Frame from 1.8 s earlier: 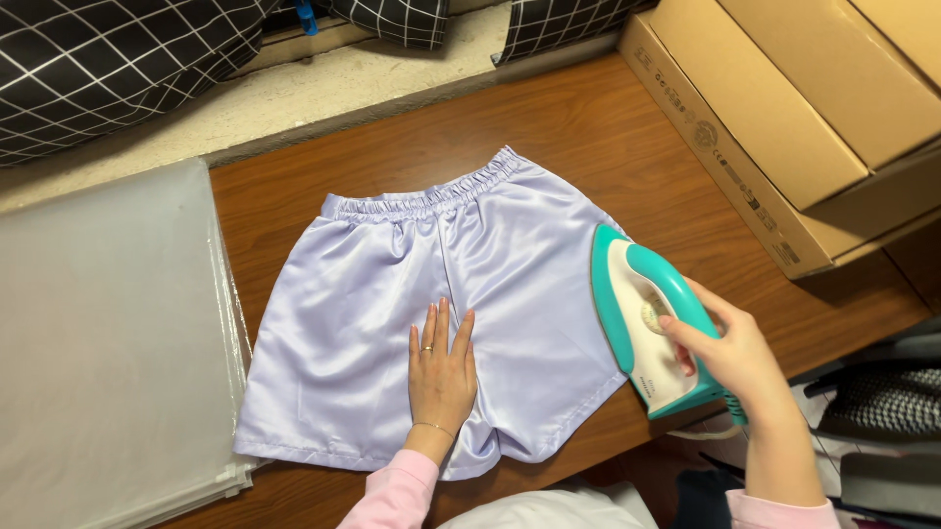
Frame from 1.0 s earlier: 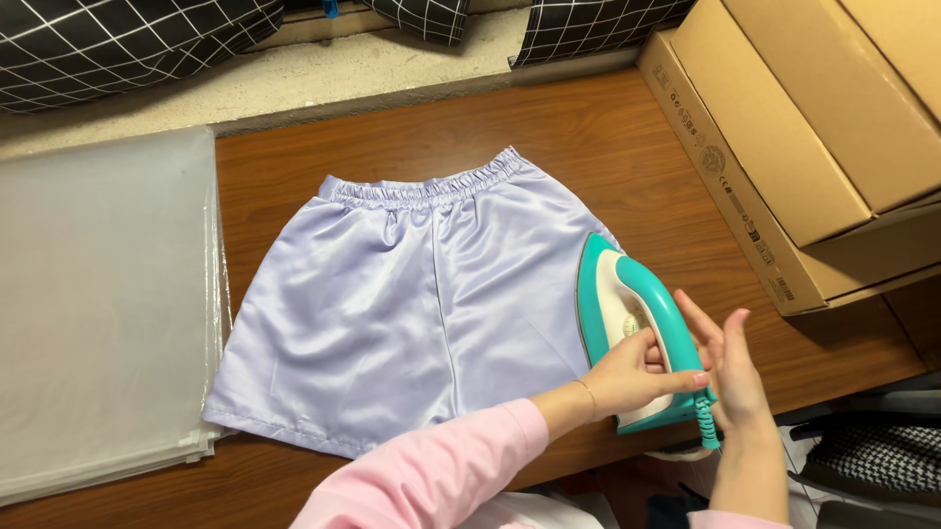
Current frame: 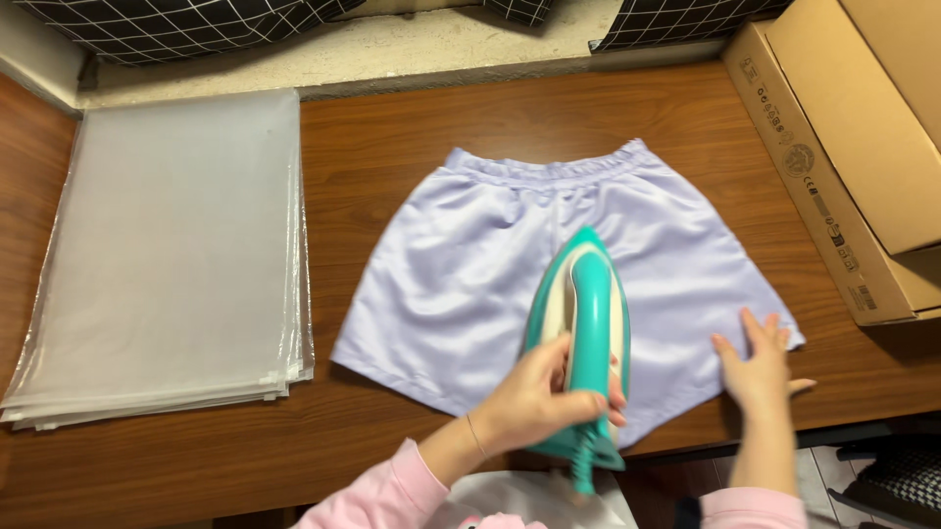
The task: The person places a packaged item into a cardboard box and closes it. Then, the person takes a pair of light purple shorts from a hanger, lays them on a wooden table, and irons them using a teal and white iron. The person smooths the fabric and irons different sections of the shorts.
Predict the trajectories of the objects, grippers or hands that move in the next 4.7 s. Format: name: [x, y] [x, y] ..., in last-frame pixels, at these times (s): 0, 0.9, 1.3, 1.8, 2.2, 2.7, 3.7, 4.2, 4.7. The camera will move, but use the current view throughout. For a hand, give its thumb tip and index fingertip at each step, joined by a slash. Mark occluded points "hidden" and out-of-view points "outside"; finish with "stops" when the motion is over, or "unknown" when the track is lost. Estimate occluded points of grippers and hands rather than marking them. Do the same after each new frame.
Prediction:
teal and white iron: [579, 341] [510, 243] [438, 235] [439, 217] [536, 236] [567, 253] [528, 349] [390, 337] [385, 329]
left hand: [606, 404]/[609, 369] [556, 250]/[546, 269] [476, 237]/[471, 245] [420, 290]/[436, 260] [421, 291]/[435, 262] [562, 239]/[559, 234] [543, 360]/[532, 378] [410, 313]/[405, 327] [403, 292]/[409, 265]
right hand: [715, 336]/[739, 311] [573, 294]/[589, 270] [552, 300]/[579, 271] [460, 240]/[468, 216] [542, 247]/[560, 230] [638, 316]/[638, 294] [640, 321]/[643, 293] [632, 315]/[636, 293] [389, 343]/[403, 318]

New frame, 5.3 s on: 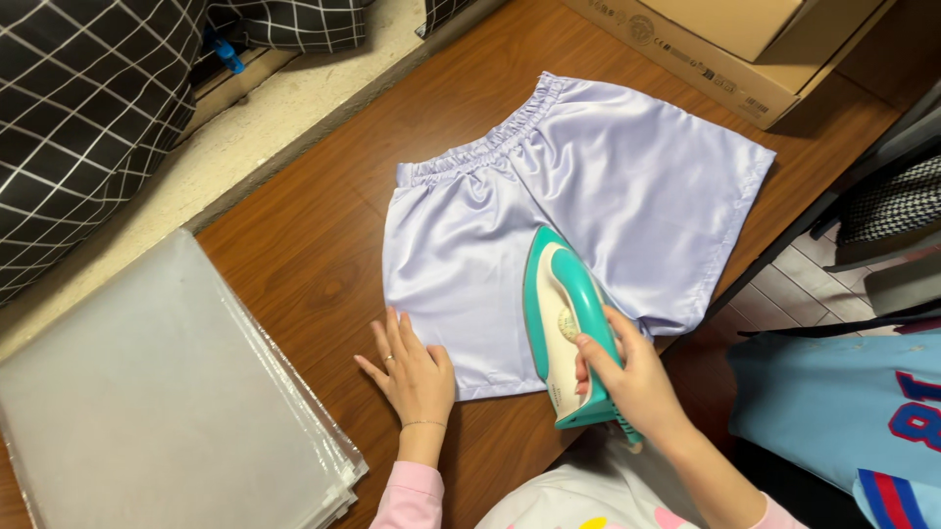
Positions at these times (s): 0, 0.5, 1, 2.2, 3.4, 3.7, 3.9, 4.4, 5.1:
teal and white iron: [572, 328] [635, 321] [792, 129] [841, 154] [861, 165] stops
light purple satin shorts: [559, 235] [559, 235] [559, 235] [503, 263] [586, 318] [593, 272] [596, 262] [524, 286] [508, 285]
left hand: [427, 350]/[404, 314] [456, 290]/[426, 264] [396, 298]/[371, 276] [345, 320]/[309, 313] [395, 315]/[416, 298] [403, 279]/[427, 258] [430, 313]/[428, 305] [374, 297]/[351, 287] [476, 282]/[448, 250]
right hand: [579, 337]/[573, 324] [653, 339]/[646, 317] [813, 195]/[827, 157] [797, 212]/[818, 196] [577, 290]/[574, 269] [635, 208]/[625, 191] [717, 149]/[700, 136] [652, 180]/[659, 148] [721, 252]/[733, 244]

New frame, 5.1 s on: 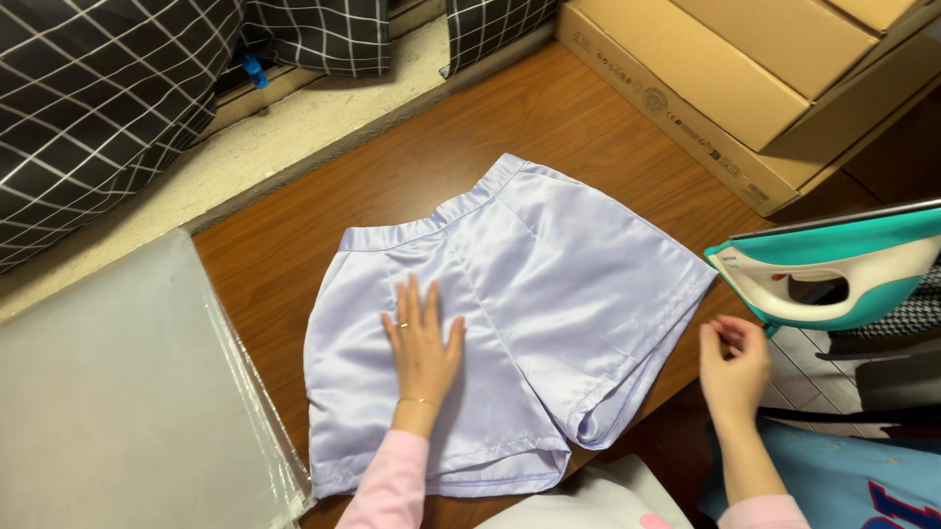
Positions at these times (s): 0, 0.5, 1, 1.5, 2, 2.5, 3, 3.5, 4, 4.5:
teal and white iron: [826, 269] [820, 242] [555, 247] [536, 233] [600, 198] [589, 204] [516, 255] [518, 276] [568, 375] [634, 316]
left hand: [457, 320]/[433, 285] [477, 314]/[463, 279] [467, 285]/[452, 253] [461, 284]/[444, 254] [483, 271]/[469, 245] [651, 217]/[625, 206] [555, 283]/[531, 262] [477, 318]/[469, 288] [480, 332]/[478, 290] [476, 333]/[476, 291]
right hand: [705, 325]/[717, 319] [788, 301]/[818, 285] [573, 238]/[574, 216] [527, 223]/[532, 206] [598, 174]/[596, 165] [681, 202]/[647, 215] [657, 208]/[640, 211] [532, 282]/[527, 242] [597, 410]/[588, 358] [664, 340]/[669, 291]

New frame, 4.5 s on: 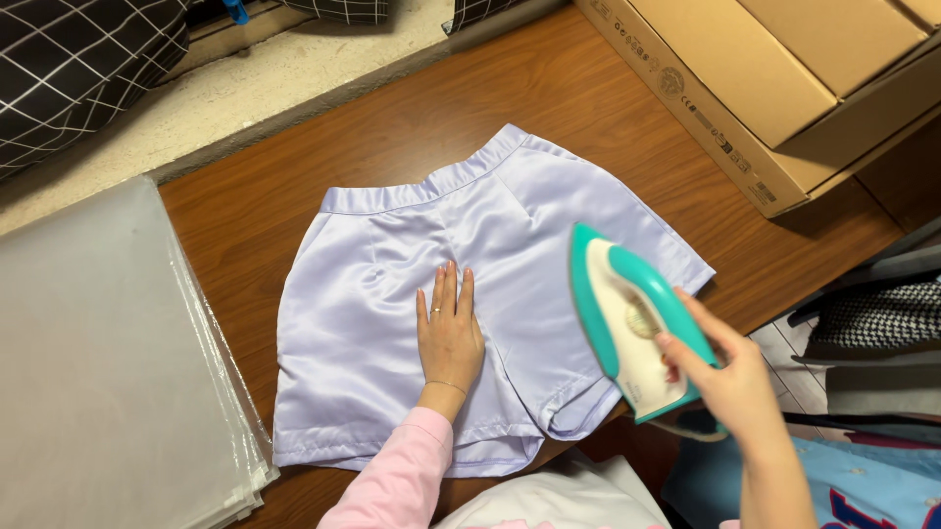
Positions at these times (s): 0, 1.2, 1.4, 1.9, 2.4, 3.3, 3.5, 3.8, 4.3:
teal and white iron: [640, 320] [619, 320] [567, 347] [477, 311] [446, 267] [372, 286] [390, 283] [466, 264] [472, 255]
left hand: [465, 314]/[468, 271] [687, 358]/[657, 322] [629, 390]/[600, 374] [524, 352]/[511, 328] [478, 263]/[470, 272] [344, 348]/[352, 315] [347, 349]/[359, 323] [351, 348]/[361, 326] [494, 227]/[504, 240]
right hand: [661, 341]/[671, 291] [717, 265]/[684, 267] [674, 279]/[667, 272] [684, 276]/[705, 253] [497, 263]/[497, 235] [363, 293]/[393, 242] [380, 286]/[413, 232] [467, 264]/[495, 218] [557, 282]/[558, 252]

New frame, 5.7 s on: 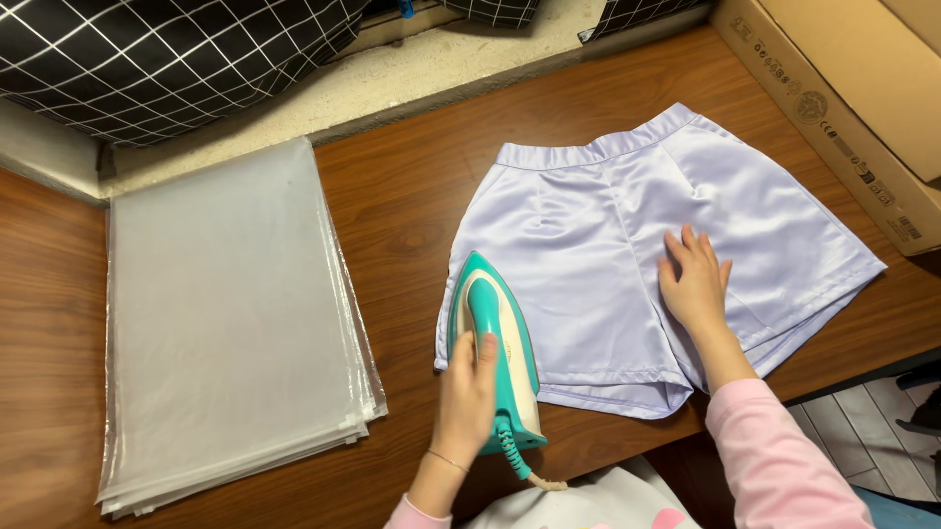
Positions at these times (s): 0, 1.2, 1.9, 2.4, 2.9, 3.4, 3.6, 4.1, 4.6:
teal and white iron: [493, 350] [639, 343] outside outside outside outside stops
light purple satin shorts: [641, 264] [641, 264] [641, 264] [641, 264] [641, 264] [601, 285] [586, 308] [635, 350] [771, 401]
left hand: [486, 335]/[492, 357] [439, 336]/[457, 308] [478, 248]/[471, 238] [456, 249]/[455, 242] [450, 249]/[444, 235] [433, 273]/[440, 245] [474, 309]/[475, 250] [543, 340]/[542, 312] [560, 334]/[541, 242]
right hand: [661, 260]/[662, 237] [628, 354]/[636, 336] [933, 388]/[909, 367] outside [929, 363]/outside [896, 362]/outside [794, 326]/[796, 314] [659, 375]/[652, 343] [832, 385]/[836, 367]

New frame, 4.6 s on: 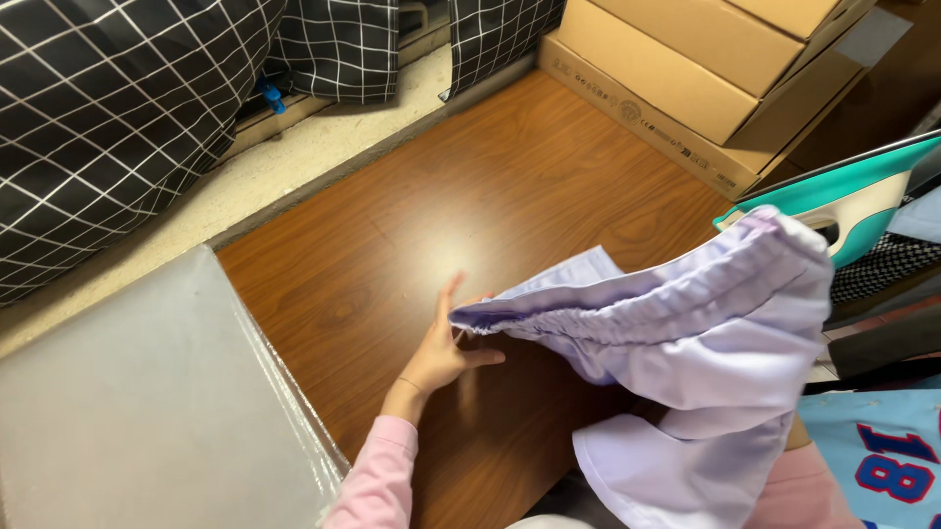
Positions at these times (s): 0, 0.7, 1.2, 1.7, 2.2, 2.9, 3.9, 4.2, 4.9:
teal and white iron: [838, 203] [838, 203] [838, 203] [838, 203] [835, 204] [550, 266] [601, 220] [596, 221] [532, 292]
light purple satin shorts: [691, 360] [572, 331] [519, 327] stops
left hand: [505, 365]/[463, 288] [403, 347]/[424, 343] [476, 340]/[453, 310] [480, 321]/[456, 289] [493, 308]/[484, 278] [470, 303]/[455, 276] [547, 250]/[534, 236] [641, 210]/[622, 210] [544, 299]/[526, 291]
right hand: [724, 330]/[721, 315] [699, 201]/[689, 188] [570, 312]/[559, 300] [696, 332]/[694, 328] [798, 270]/[828, 258] [534, 269]/[532, 267] [657, 180]/[640, 185] [668, 215]/[641, 233] [616, 241]/[614, 235]

